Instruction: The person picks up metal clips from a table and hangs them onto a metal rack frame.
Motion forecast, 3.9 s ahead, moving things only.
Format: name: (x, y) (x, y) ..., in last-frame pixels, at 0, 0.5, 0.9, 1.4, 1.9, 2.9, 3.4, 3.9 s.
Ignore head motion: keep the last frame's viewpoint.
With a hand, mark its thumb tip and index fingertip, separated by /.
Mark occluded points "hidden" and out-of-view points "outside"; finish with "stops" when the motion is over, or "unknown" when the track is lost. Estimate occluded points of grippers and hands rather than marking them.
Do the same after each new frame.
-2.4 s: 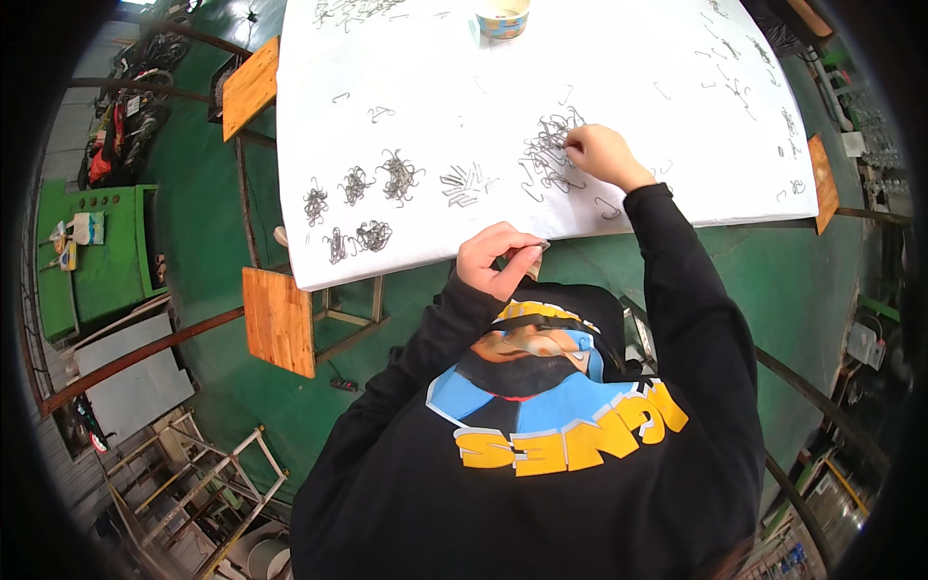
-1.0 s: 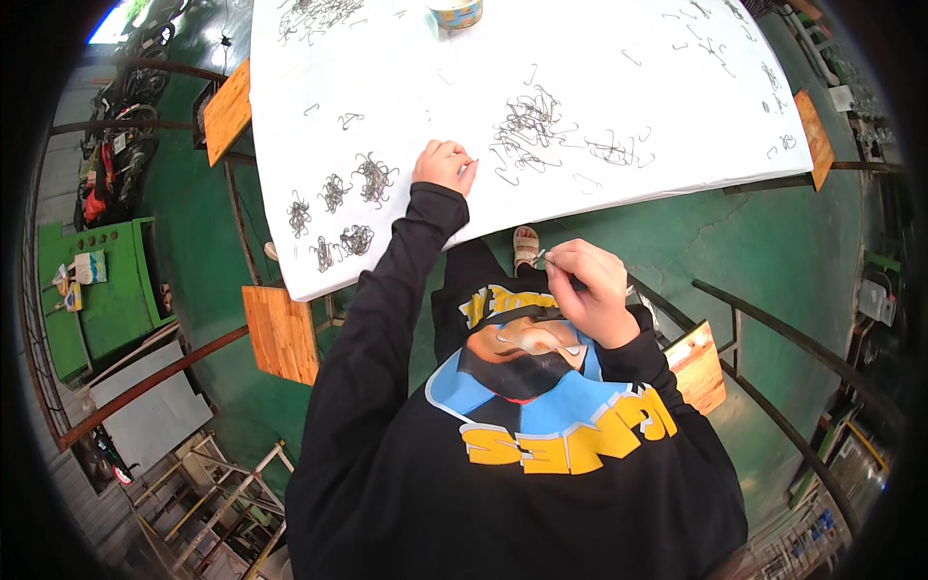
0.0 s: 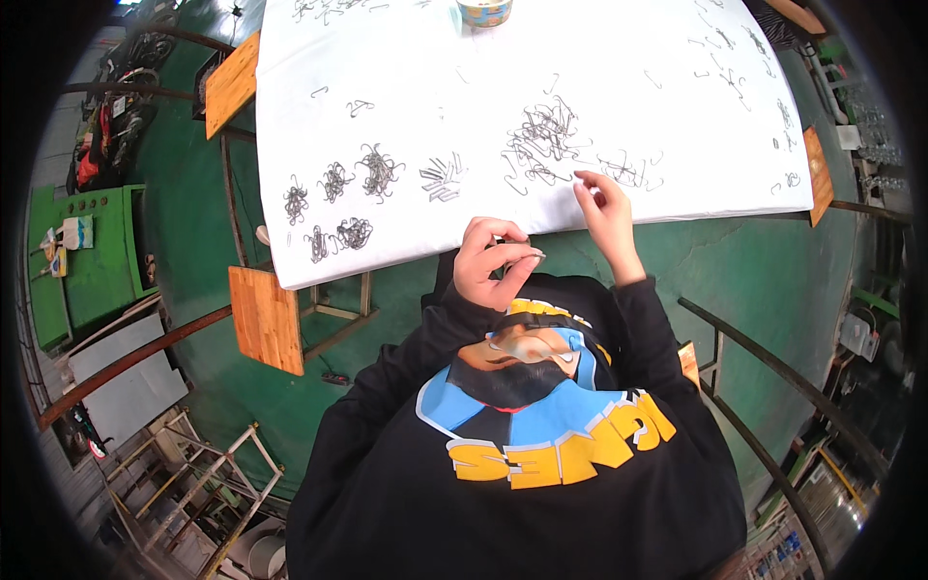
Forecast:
small bunch of metal clips and hooks: (539, 255) (536, 246) (525, 241) (537, 241) (552, 256) (545, 244) (559, 248) (543, 251)
left hand: (527, 260)/(532, 253) (526, 252)/(526, 248) (517, 244)/(516, 242) (525, 246)/(525, 229) (466, 168)/(462, 161) (542, 227)/(544, 221) (555, 257)/(552, 250) (538, 260)/(536, 255)
right hand: (579, 189)/(579, 177) (558, 138)/(563, 138) (568, 180)/(568, 184) (545, 251)/(550, 247) (560, 268)/(564, 263) (548, 256)/(552, 249) (573, 156)/(568, 142) (575, 143)/(578, 144)

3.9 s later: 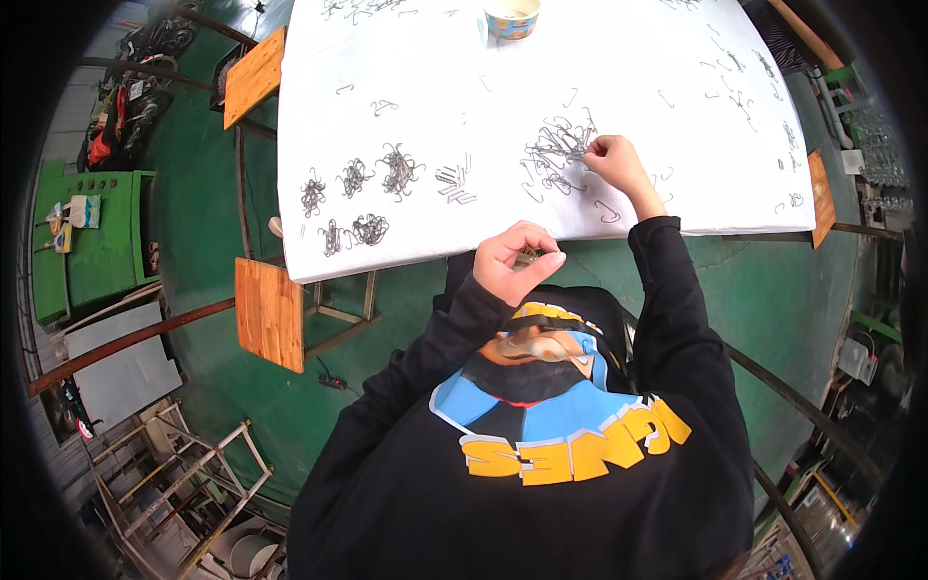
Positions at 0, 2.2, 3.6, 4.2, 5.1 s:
small bunch of metal clips and hooks: (558, 252) (567, 250) (558, 276) (564, 272) (545, 238)
left hand: (553, 261)/(552, 256) (522, 172)/(522, 172) (552, 280)/(547, 275) (553, 277)/(549, 272) (536, 241)/(534, 240)
right hand: (589, 156)/(592, 157) (579, 262)/(584, 259) (569, 140)/(571, 139) (602, 157)/(600, 150) (560, 239)/(557, 243)

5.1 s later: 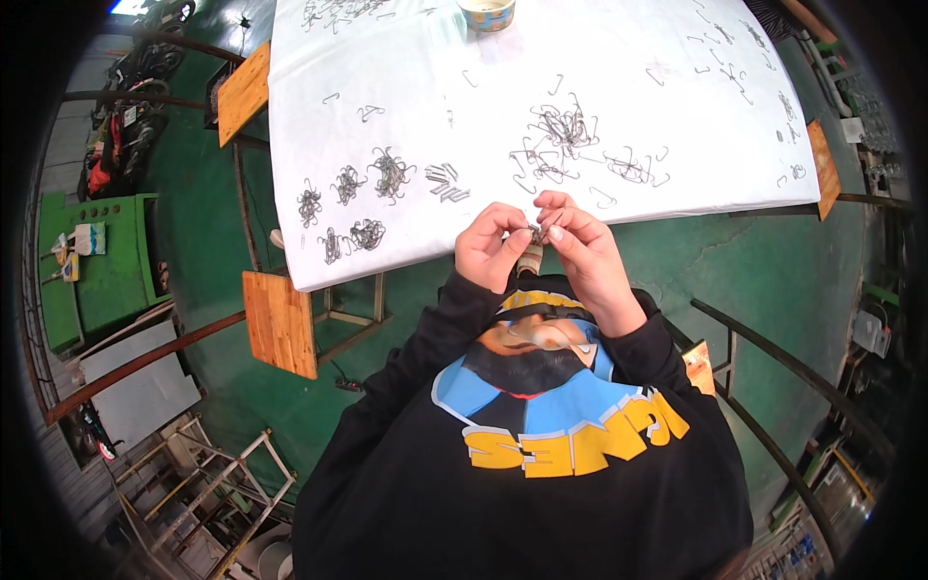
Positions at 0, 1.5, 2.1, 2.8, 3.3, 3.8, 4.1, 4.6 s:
small bunch of metal clips and hooks: (535, 232) (539, 240) (531, 241) (549, 262) (562, 278) (537, 251) (546, 248) (551, 259)
left hand: (527, 235)/(525, 234) (458, 190)/(454, 170) (460, 162)/(463, 162) (538, 258)/(541, 255) (546, 279)/(552, 275) (523, 254)/(526, 250) (535, 253)/(533, 252) (460, 208)/(456, 199)
right hand: (550, 232)/(547, 236) (573, 247)/(575, 245) (559, 248)/(553, 247) (564, 223)/(557, 210) (540, 146)/(540, 145) (576, 181)/(577, 187) (557, 225)/(562, 230) (565, 267)/(579, 269)

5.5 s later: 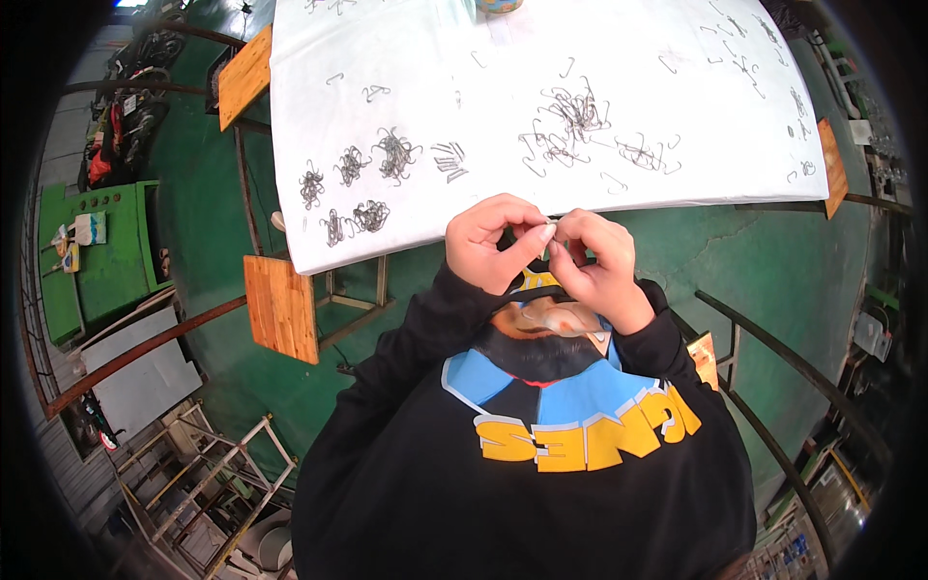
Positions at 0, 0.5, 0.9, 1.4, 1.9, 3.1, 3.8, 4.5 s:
small bunch of metal clips and hooks: (550, 236) (538, 237) (534, 238) (534, 231) (524, 216) (542, 215) (525, 225) (512, 235)
left hand: (539, 232)/(542, 222) (529, 246)/(527, 240) (519, 245)/(520, 238) (517, 235)/(517, 230) (514, 226)/(509, 219) (512, 207)/(511, 199) (514, 226)/(509, 218) (504, 245)/(496, 239)
right hand: (553, 246)/(562, 243) (566, 154)/(566, 148) (554, 147)/(559, 146) (568, 145)/(568, 141) (545, 218)/(555, 213) (554, 221)/(560, 215) (531, 238)/(544, 210) (567, 116)/(568, 115)

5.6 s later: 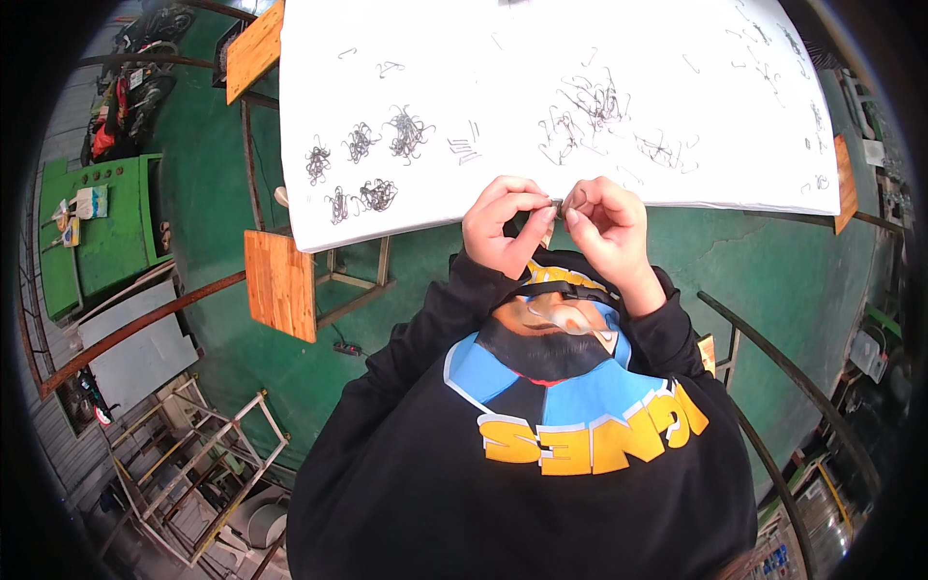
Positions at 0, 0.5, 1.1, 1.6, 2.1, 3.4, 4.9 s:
small bunch of metal clips and hooks: (558, 206) (560, 214) (575, 237) (562, 222) (570, 214) (519, 186) (545, 216)
flat metal clip: hidden hidden hidden (573, 173) (574, 198) hidden hidden
left hand: (544, 212)/(542, 203) (536, 188)/(541, 178) (479, 132)/(471, 130) (567, 189)/(576, 182) (561, 209)/(573, 203) (514, 196)/(517, 197) (536, 188)/(537, 186)
right hand: (568, 215)/(574, 213) (581, 226)/(592, 223) (589, 254)/(598, 254) (572, 237)/(580, 233) (565, 234)/(569, 220) (570, 181)/(570, 181) (555, 227)/(559, 224)

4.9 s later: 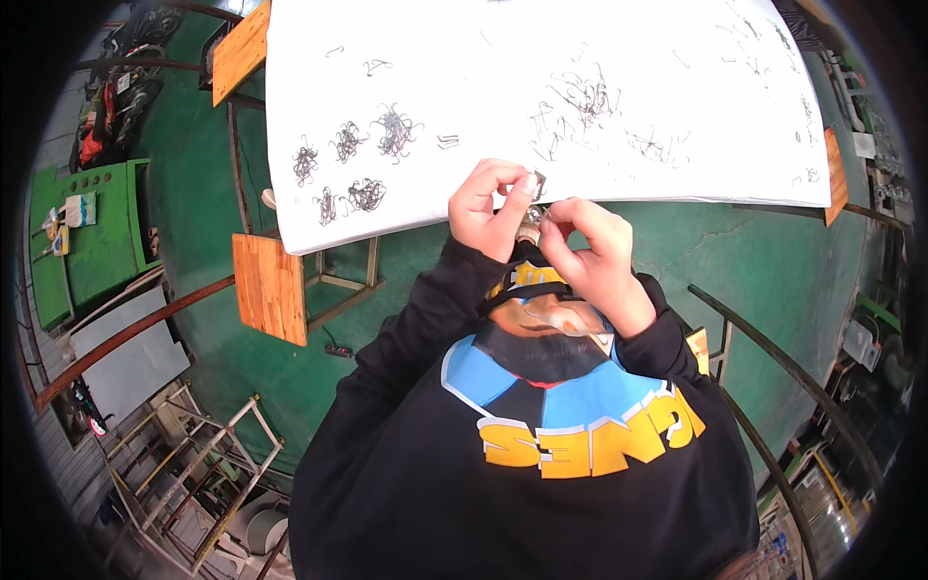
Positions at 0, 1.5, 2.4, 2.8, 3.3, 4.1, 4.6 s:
small bunch of metal clips and hooks: (538, 213) (522, 203) (542, 213) (533, 210) (549, 196) (537, 194) (518, 189)
bent wire hook: hidden hidden hidden hidden hidden (581, 122) (559, 187)
left hand: (527, 185)/(528, 183) (519, 201)/(514, 204) (457, 136)/(457, 130) (511, 174)/(514, 163) (541, 215)/(535, 202) (528, 212)/(527, 199) (517, 200)/(512, 195)
right hand: (548, 224)/(552, 221) (559, 192)/(561, 193) (565, 222)/(563, 221) (547, 228)/(548, 215) (575, 178)/(570, 168) (581, 135)/(581, 138) (564, 190)/(565, 189)

